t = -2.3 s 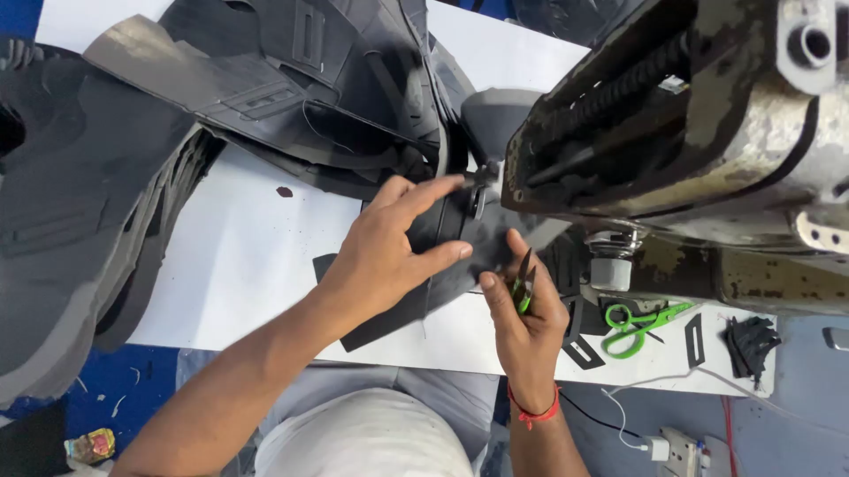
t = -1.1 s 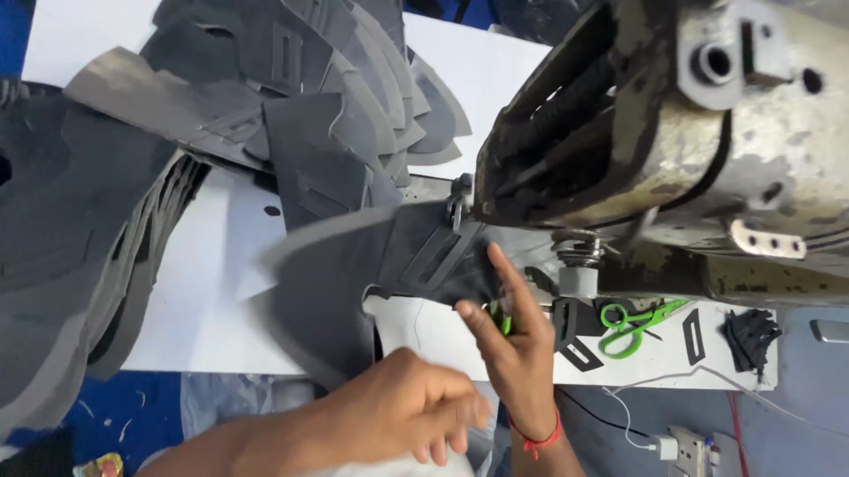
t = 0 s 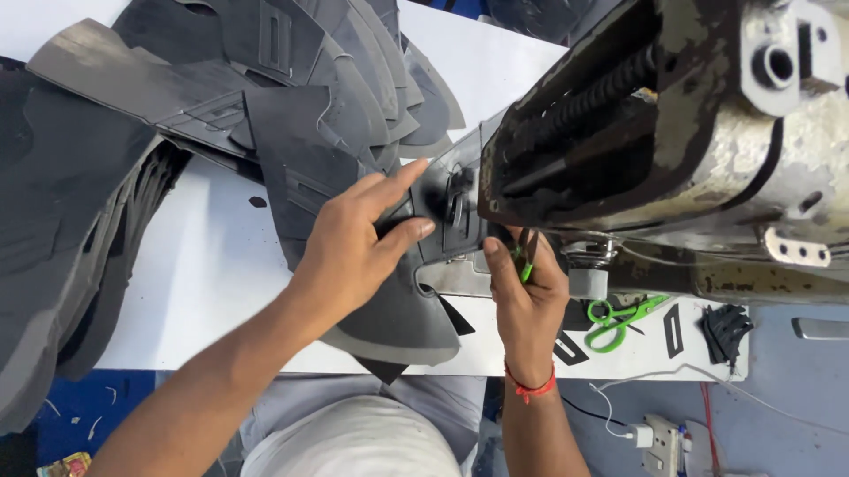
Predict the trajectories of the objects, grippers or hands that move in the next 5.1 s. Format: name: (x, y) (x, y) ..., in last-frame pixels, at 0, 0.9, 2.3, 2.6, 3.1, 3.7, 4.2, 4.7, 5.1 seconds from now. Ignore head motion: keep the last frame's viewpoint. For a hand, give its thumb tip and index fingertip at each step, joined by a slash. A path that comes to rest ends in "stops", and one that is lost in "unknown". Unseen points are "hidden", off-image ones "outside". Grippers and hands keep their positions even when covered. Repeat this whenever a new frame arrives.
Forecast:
green-handled thread snips: (525, 261) (557, 246) (491, 312) (520, 284) (528, 248) (480, 322) (476, 338) (481, 342) (537, 284)
dark grey shoe upper: (411, 265) (435, 181) (430, 245) (429, 230) (432, 191) (389, 163) stops
loose pile of stitched shoe uppers: (265, 93) (265, 93) (265, 93) (265, 93) (265, 93) (265, 93) (279, 36) outside hidden
left hand: (431, 227)/(419, 157) (445, 220)/(438, 192) (432, 276)/(409, 194) (423, 259)/(413, 177) (432, 208)/(435, 130) (300, 233)/(243, 184) (346, 134)/(339, 113) (327, 50)/(326, 60) (319, 295)/(318, 283)
right hand: (492, 240)/(498, 222) (517, 230)/(527, 210) (453, 301)/(472, 270) (492, 270)/(496, 249) (495, 227)/(499, 221) (466, 309)/(464, 303) (464, 326)/(469, 319) (467, 327)/(475, 323) (523, 264)/(530, 262)

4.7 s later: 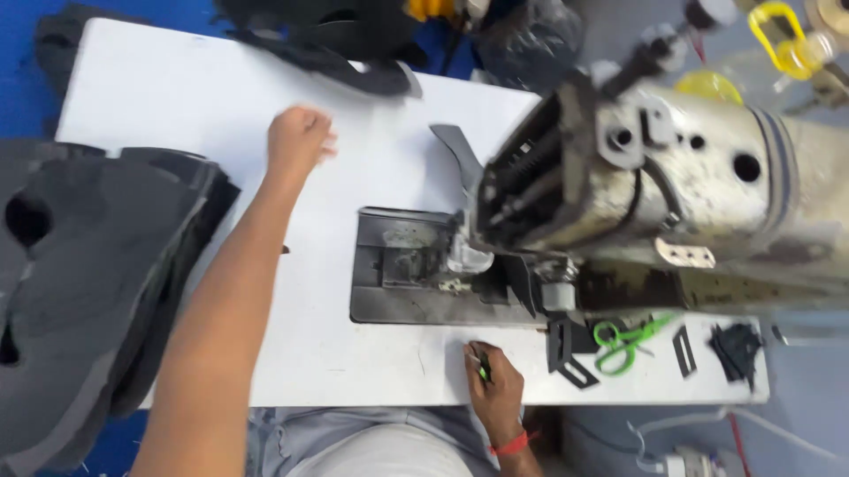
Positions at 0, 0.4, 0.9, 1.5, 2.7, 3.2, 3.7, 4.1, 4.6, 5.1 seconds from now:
green-handled thread snips: (482, 366) (527, 305) (560, 335) (550, 330) (471, 367) (449, 378) (475, 410) (557, 476) (512, 432) (505, 428)
dark grey shoe upper: (73, 285) (73, 285) (73, 285) (73, 285) (73, 285) outside outside (428, 395) (446, 399) (441, 403)
small black slotted patch: hidden hidden hidden (540, 301) (430, 364) (409, 370) (434, 401) (503, 444) (455, 396) (445, 403)
left hand: (327, 115)/(327, 123) (327, 328)/(326, 318) (339, 321)/(337, 317) (347, 330)/(344, 325) outside outside outside (383, 412)/(384, 380) (435, 409)/(444, 361) (440, 423)/(449, 379)
right hand: (467, 352)/(475, 348) (512, 287)/(518, 285) (545, 323)/(558, 317) (548, 345)/(561, 332) (445, 368)/(445, 348) (418, 386)/(425, 350) (441, 412)/(450, 415) (507, 470)/(512, 446) (472, 425)/(483, 399) (464, 424)/(475, 399)

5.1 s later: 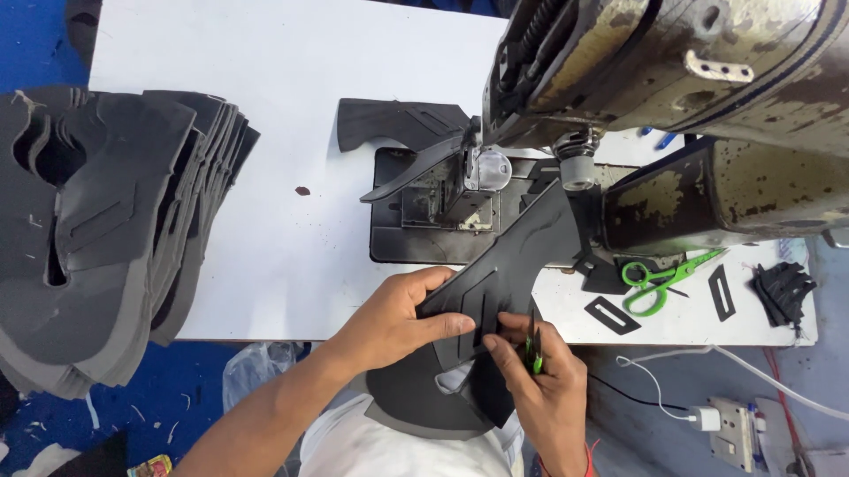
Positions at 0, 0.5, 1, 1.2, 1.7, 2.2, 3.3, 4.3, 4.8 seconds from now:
green-handled thread snips: (535, 347) (557, 339) (514, 333) (506, 323) (504, 275) (498, 238) (506, 197) (469, 329) hidden
dark grey shoe upper: (411, 139) (411, 139) (411, 139) (411, 139) (411, 139) (411, 139) (411, 139) (319, 90) (301, 122)
dark grey shoe upper: (471, 325) (477, 312) (463, 306) (457, 296) (428, 258) (425, 230) (420, 190) (438, 161) (433, 168)
small black slotted patch: (475, 318) (474, 308) (463, 302) (454, 290) (442, 250) (451, 211) (457, 152) (424, 127) (422, 159)
left hand: (471, 326)/(479, 293) (465, 315)/(470, 292) (467, 294)/(446, 267) (458, 264)/(445, 259) (455, 211)/(436, 217) (453, 194)/(436, 161) (446, 152)/(452, 108) (376, 114)/(323, 58) (352, 186)/(346, 165)
right hand: (493, 342)/(505, 321) (528, 332)/(520, 313) (480, 335)/(480, 305) (470, 324)/(471, 292) (460, 273)/(467, 242) (457, 236)/(460, 214) (477, 188)/(490, 193) (439, 326)/(442, 321) (401, 234)/(399, 233)

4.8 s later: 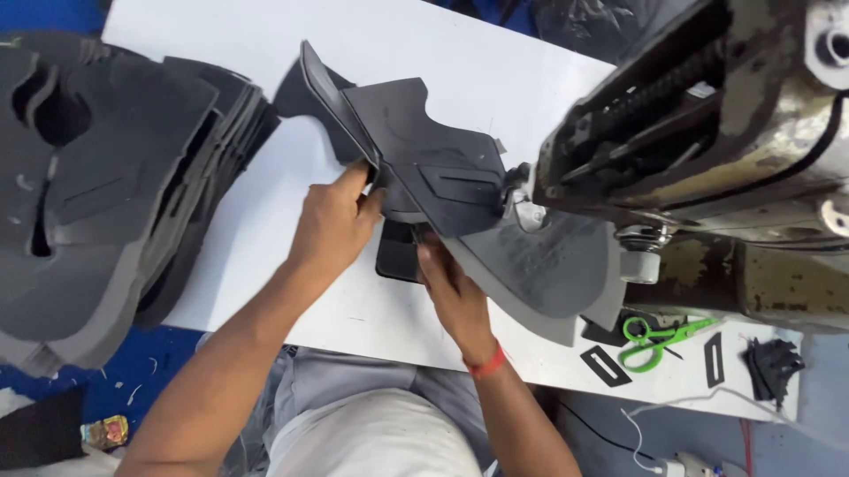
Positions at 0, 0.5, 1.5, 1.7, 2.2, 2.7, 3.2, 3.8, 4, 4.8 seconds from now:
green-handled thread snips: hidden hidden (565, 254) (562, 249) (556, 255) (562, 235) (541, 292) (570, 273) (570, 266) (599, 236)
dark grey shoe upper: (332, 113) (309, 87) (391, 93) stops
dark grey shoe upper: (484, 219) (484, 219) (494, 237) (489, 233) (486, 216) (481, 195) (431, 236) (468, 263) (464, 257) (450, 215)
small black slotted patch: (462, 186) (462, 186) (481, 237) (479, 235) (488, 213) (499, 176) (487, 229) (507, 237) (508, 225) (512, 165)
left hand: (380, 194)/(376, 170) (357, 174)/(343, 147) (500, 238)/(497, 186) (497, 236)/(492, 183) (505, 232)/(495, 150) (500, 170)/(494, 131) (508, 413)/(508, 408) (483, 243)/(476, 183) (483, 227)/(477, 170) (512, 151)/(549, 112)
right hand: (425, 253)/(421, 248) (399, 193)/(388, 225) (535, 242)/(540, 215) (532, 241)/(537, 213) (524, 243)/(541, 210) (539, 217)/(535, 218) (510, 281)/(536, 238) (536, 261)/(547, 230) (533, 250)/(548, 221) (575, 209)/(586, 199)

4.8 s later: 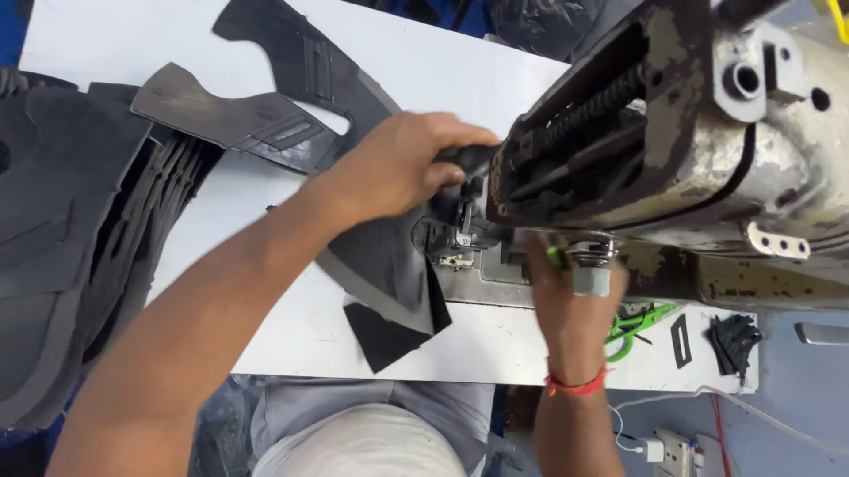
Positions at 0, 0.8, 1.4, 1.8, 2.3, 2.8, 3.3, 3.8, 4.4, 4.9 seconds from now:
green-handled thread snips: (556, 254) (554, 297) (494, 322) (531, 275) (533, 247) (512, 279) (553, 274) (600, 269) (580, 343) (668, 459)
dark grey shoe upper: (411, 238) (451, 222) (438, 236) (434, 230) (436, 205) (449, 150) (425, 142) stops
small black slotted patch: (467, 186) (486, 242) (471, 265) (464, 250) (468, 196) (471, 176) (474, 157) stops
dark grey shoe upper: (46, 232) (46, 232) (46, 232) (46, 232) (46, 232) (46, 232) (46, 232) outside (60, 371) (481, 405)
small black slotted patch: hidden hidden hidden hidden hidden hidden hidden hidden (529, 332) (594, 428)
left hand: (462, 176)/(494, 137) (456, 254)/(444, 230) (444, 269)/(424, 198) (443, 259)/(426, 181) (442, 213)/(438, 134) (454, 181)/(458, 115) (309, 194)/(288, 145) outside (39, 412)/(48, 372) (443, 379)/(450, 334)
right hand: (530, 229)/(540, 219) (522, 287)/(530, 274) (459, 312)/(478, 272) (504, 266)/(509, 239) (510, 227)/(506, 230) (502, 267)/(496, 262) (558, 217)/(552, 217) (576, 263)/(570, 258) (538, 333)/(534, 320) (596, 429)/(615, 413)

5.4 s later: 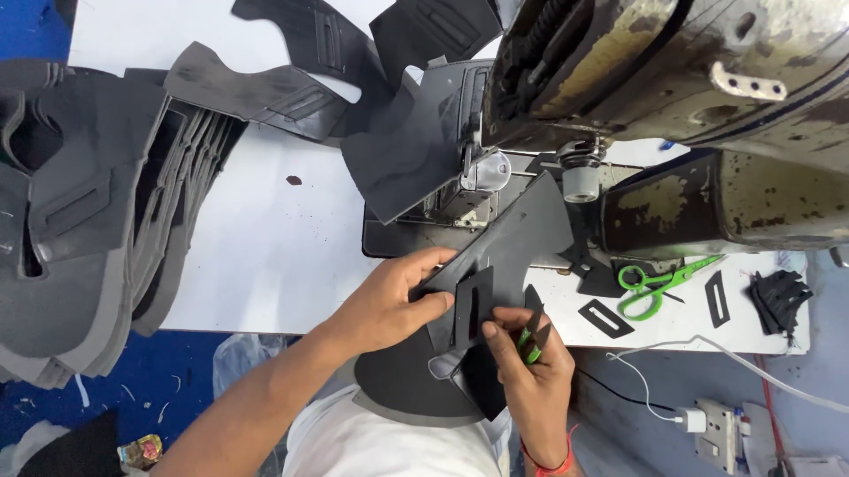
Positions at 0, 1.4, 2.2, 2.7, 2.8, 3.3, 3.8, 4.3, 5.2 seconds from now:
green-handled thread snips: (533, 338) (519, 330) (503, 285) (500, 238) (504, 236) (502, 224) (501, 197) (532, 370) hidden
dark grey shoe upper: (424, 106) (424, 106) (424, 106) (424, 106) (424, 106) (424, 106) (424, 106) (424, 106) (322, 109)
dark grey shoe upper: (464, 311) (464, 305) (424, 277) (423, 244) (423, 238) (422, 228) (408, 202) (444, 181) (445, 188)
small black slotted patch: (474, 307) (464, 304) (442, 262) (441, 223) (444, 215) (446, 195) (445, 160) (426, 153) (422, 157)
left hand: (449, 302)/(469, 266) (459, 300)/(459, 261) (447, 220)/(445, 219) (448, 185)/(446, 172) (450, 192)/(440, 157) (457, 186)/(442, 131) (439, 162)/(449, 105) (435, 172)/(407, 125) (347, 149)/(319, 97)
right hand: (491, 329)/(499, 315) (481, 330)/(482, 297) (457, 282)/(465, 250) (457, 239)/(462, 212) (458, 235)/(466, 212) (461, 220)/(488, 204) (463, 186)/(484, 183) (484, 356)/(501, 346) (435, 270)/(427, 273)

